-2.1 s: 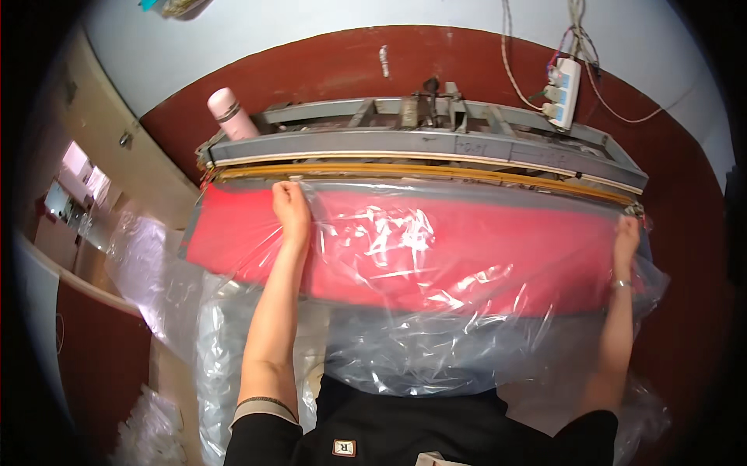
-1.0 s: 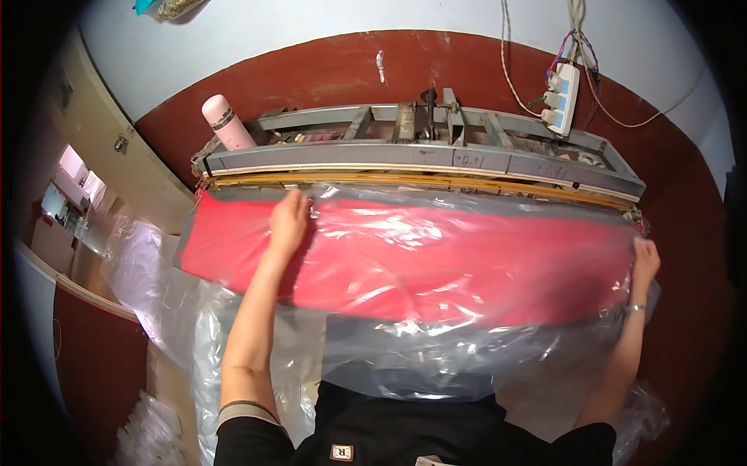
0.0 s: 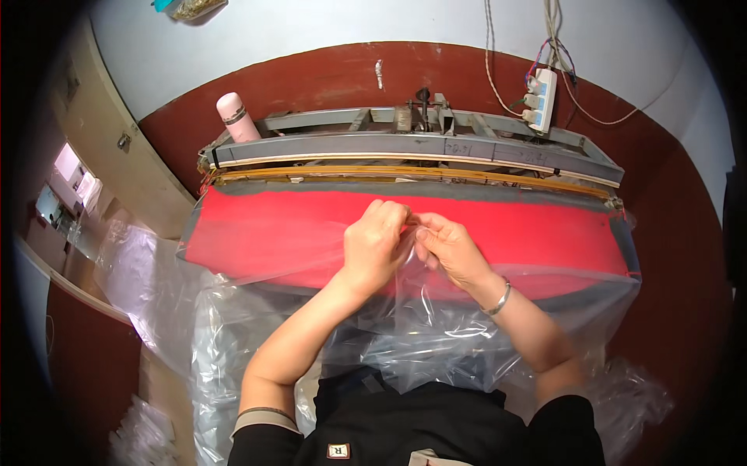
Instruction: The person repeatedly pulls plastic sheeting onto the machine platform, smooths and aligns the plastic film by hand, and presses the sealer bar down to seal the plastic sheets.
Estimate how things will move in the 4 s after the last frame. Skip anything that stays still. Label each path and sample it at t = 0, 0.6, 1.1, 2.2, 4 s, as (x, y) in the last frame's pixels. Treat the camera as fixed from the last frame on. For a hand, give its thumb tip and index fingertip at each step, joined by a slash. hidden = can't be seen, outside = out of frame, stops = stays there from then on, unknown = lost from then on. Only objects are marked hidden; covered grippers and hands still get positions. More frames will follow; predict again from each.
clear plastic sheet: (414, 315) (379, 304) (484, 311) (431, 324) (397, 306)
left hand: (409, 233)/(407, 217) (242, 231)/(219, 218) (396, 189)/(398, 188) (375, 388)/(380, 372) (312, 215)/(309, 201)
right hand: (421, 230)/(413, 229) (611, 222)/(610, 225) (629, 236)/(630, 244) (627, 231)/(628, 236) (646, 242)/(642, 242)

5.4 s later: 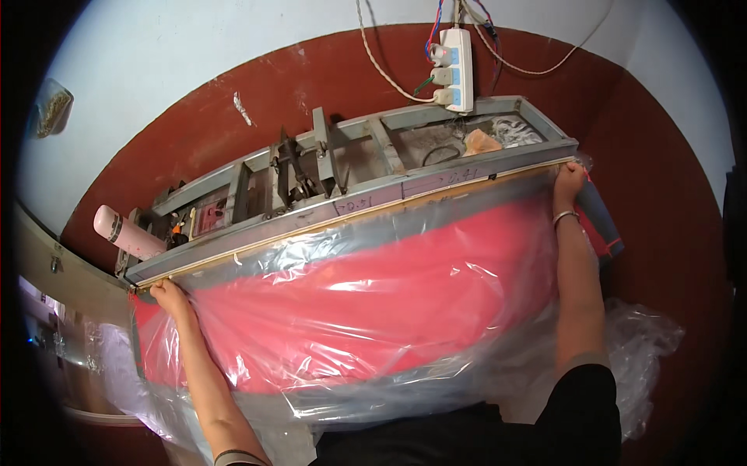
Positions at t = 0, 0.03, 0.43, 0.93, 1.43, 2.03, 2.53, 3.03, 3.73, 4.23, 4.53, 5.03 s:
clear plastic sheet: (391, 326) (390, 329) (352, 348) (319, 381) (371, 375) (370, 368) (375, 325) (367, 332) (377, 392) (356, 430) (355, 419) (354, 376)
long gray metal sealer bar: (350, 205) (351, 207) (325, 206) (309, 186) (309, 186) (309, 186) (326, 189) (335, 208) (327, 170) stops
left hand: (165, 275)/(165, 279) (163, 278)/(163, 280) (166, 285)/(165, 285) (186, 344)/(172, 333) (289, 354)/(254, 317) (235, 307)/(229, 308) (198, 259)/(200, 265) (185, 277)/(184, 275) (315, 328)/(315, 331) (302, 375)/(281, 374) (312, 348)/(298, 348) (185, 339)/(165, 330)
right hand: (561, 161)/(564, 162) (563, 162)/(566, 162) (539, 147)/(542, 144) (469, 261)/(474, 260) (589, 242)/(595, 249) (597, 212)/(595, 218) (537, 163)/(538, 167) (541, 167)/(545, 168) (581, 208)/(583, 192) (321, 348)/(316, 345) (315, 340)/(304, 341) (571, 198)/(566, 204)

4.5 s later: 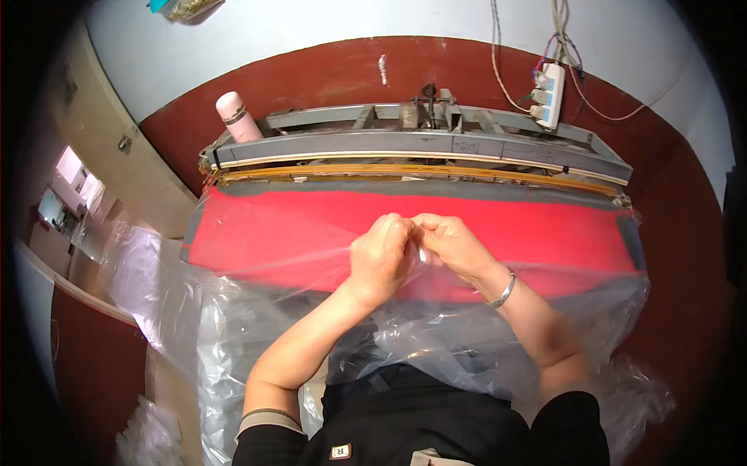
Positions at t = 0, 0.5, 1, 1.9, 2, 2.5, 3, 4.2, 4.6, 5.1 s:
clear plastic sheet: (420, 315) (407, 307) (490, 317) (488, 335) (474, 347) (434, 316) (422, 300) (456, 290) (456, 271) (453, 272)
long gray metal sealer bar: (423, 146) (423, 146) (423, 146) (423, 146) (423, 146) (423, 146) (423, 146) (423, 146) (440, 163) (445, 175)
left hand: (411, 237)/(410, 223) (250, 236)/(231, 223) (537, 334)/(544, 307) (440, 362)/(452, 351) (318, 315)/(341, 314) (176, 271)/(184, 263) (289, 257)/(289, 238) (279, 187)/(281, 192) (271, 172)/(273, 178) (264, 175)/(262, 178)
right hand: (419, 229)/(407, 229) (616, 224)/(610, 230) (635, 238)/(634, 246) (634, 235)/(634, 241) (635, 234)/(634, 241) (637, 233)/(637, 240) (638, 236)/(637, 242) (633, 212)/(631, 215) (608, 189)/(608, 193) (620, 198)/(623, 198)

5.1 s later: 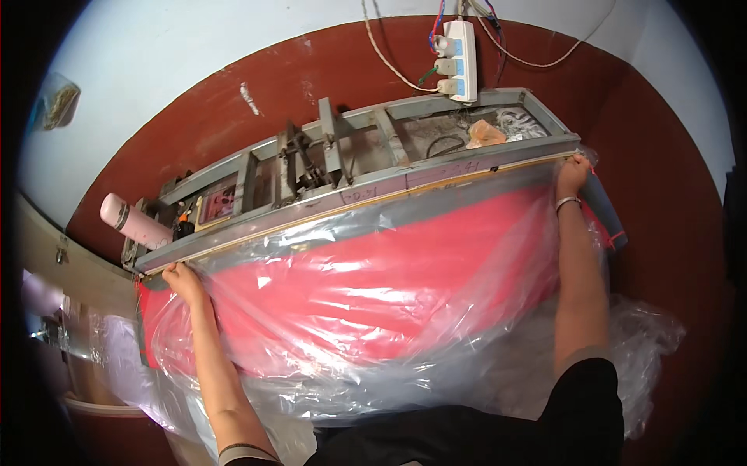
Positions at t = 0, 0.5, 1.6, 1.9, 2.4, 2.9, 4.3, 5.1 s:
clear plastic sheet: (391, 315) (342, 351) (364, 368) (361, 370) (370, 362) (378, 337) (391, 344) (379, 309)
long gray metal sealer bar: (356, 195) (313, 178) (313, 178) (313, 178) (313, 178) (313, 178) (313, 178) (331, 177)
left hand: (178, 260)/(178, 263) (159, 322)/(155, 326) (207, 364)/(225, 365) (211, 370)/(231, 366) (205, 343)/(196, 331) (212, 292)/(210, 298) (170, 278)/(170, 282) (218, 243)/(221, 248)
right hand: (571, 155)/(574, 154) (405, 238)/(407, 225) (562, 223)/(571, 226) (563, 222)/(571, 226) (563, 223)/(571, 227) (564, 225)/(573, 231) (443, 253)/(446, 256) (462, 175)/(471, 178)

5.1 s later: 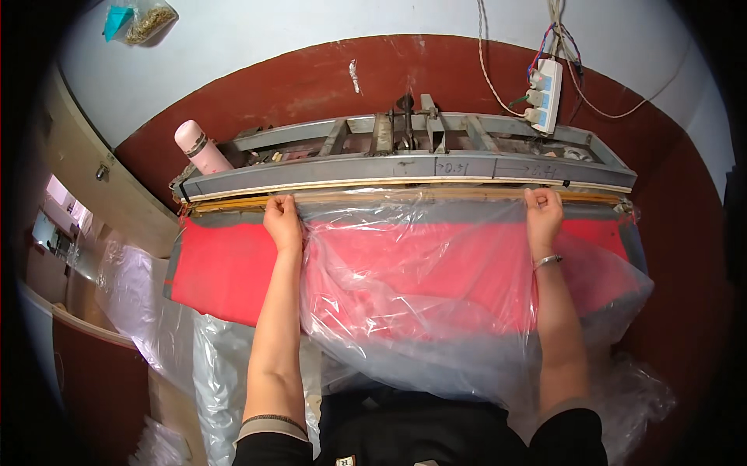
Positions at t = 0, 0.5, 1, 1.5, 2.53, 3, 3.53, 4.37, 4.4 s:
clear plastic sheet: (432, 297) (430, 302) (437, 308) (420, 360) (458, 326) (483, 338) (531, 328) (489, 344) (484, 342)
long gray metal sealer bar: (411, 169) (410, 185) (409, 153) stops
left hand: (288, 196)/(289, 202) (268, 204)/(266, 204) (307, 240)/(305, 240) (334, 288)/(330, 283) (257, 269)/(237, 250) (317, 282)/(301, 250) (507, 404)/(512, 372) (371, 430)/(382, 377) (388, 432)/(400, 390)
right hand: (531, 192)/(537, 197) (538, 195)/(542, 204) (568, 262)/(572, 263) (365, 260)/(364, 235) (635, 249)/(635, 255) (638, 248)/(638, 255) (634, 247)/(634, 253) stops

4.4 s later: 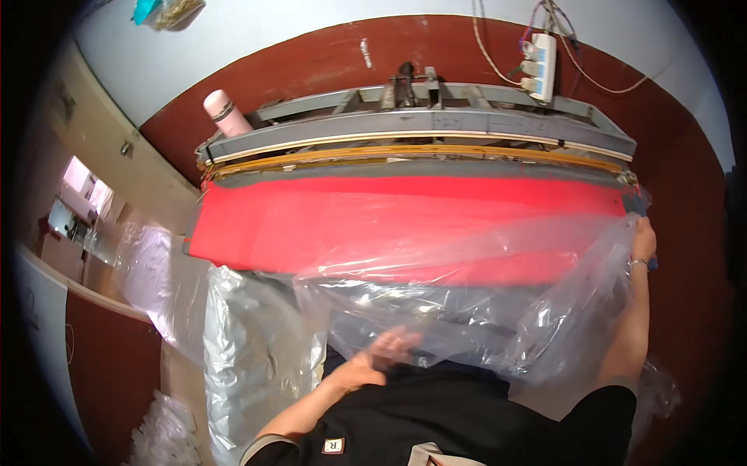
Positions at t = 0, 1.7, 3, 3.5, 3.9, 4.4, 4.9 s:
clear plastic sheet: (484, 297) (456, 285) (469, 245) (468, 239) (466, 248) (495, 316) (582, 331)
long gray metal sealer bar: (418, 123) (418, 123) (442, 146) (450, 160) (421, 118) stops
left hand: (380, 372)/(397, 331) (282, 194)/(279, 193) (241, 167)/(242, 173) (234, 170)/(239, 169) (218, 194)/(218, 191) (202, 248)/(204, 244) (210, 323)/(209, 321)
right hand: (639, 217)/(640, 223) (662, 225)/(657, 225) (612, 168)/(614, 172) (624, 177)/(627, 178) (610, 238)/(614, 233) (524, 323)/(526, 315) (676, 307)/(685, 303)

